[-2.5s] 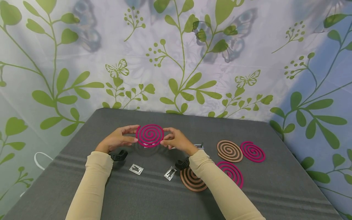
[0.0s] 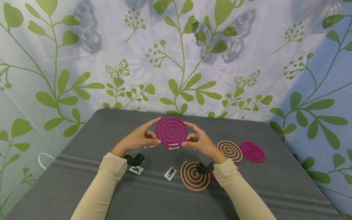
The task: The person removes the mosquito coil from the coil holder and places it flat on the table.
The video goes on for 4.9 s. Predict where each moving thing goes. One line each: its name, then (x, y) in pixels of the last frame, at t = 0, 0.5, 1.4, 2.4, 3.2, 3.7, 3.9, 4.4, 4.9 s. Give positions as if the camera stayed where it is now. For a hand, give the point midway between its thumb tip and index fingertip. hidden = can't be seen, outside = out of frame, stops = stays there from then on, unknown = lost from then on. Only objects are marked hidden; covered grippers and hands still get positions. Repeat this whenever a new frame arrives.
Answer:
pink spiral mosquito coil: (172, 132) (177, 136) (188, 142) (198, 148) (210, 153) (219, 155) (223, 156) (230, 159) (237, 162)
left hand: (163, 130) (169, 133) (180, 139) (191, 146) (204, 151) (212, 153) (216, 155) (223, 157) (230, 160)
right hand: (185, 134) (191, 137) (202, 143) (212, 149) (224, 154) (231, 155) (236, 156) (244, 160) (252, 163)

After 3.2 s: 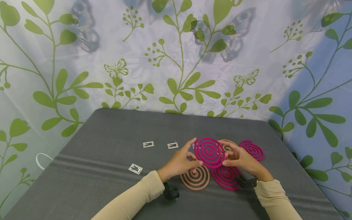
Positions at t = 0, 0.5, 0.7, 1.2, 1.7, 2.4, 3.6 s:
pink spiral mosquito coil: (210, 152) (218, 154) (222, 155) (230, 158) (236, 161) (247, 166) (260, 172)
left hand: (203, 150) (212, 152) (215, 154) (222, 156) (229, 159) (238, 165) (250, 175)
right hand: (223, 153) (230, 154) (235, 155) (243, 159) (251, 161) (262, 167) (276, 172)

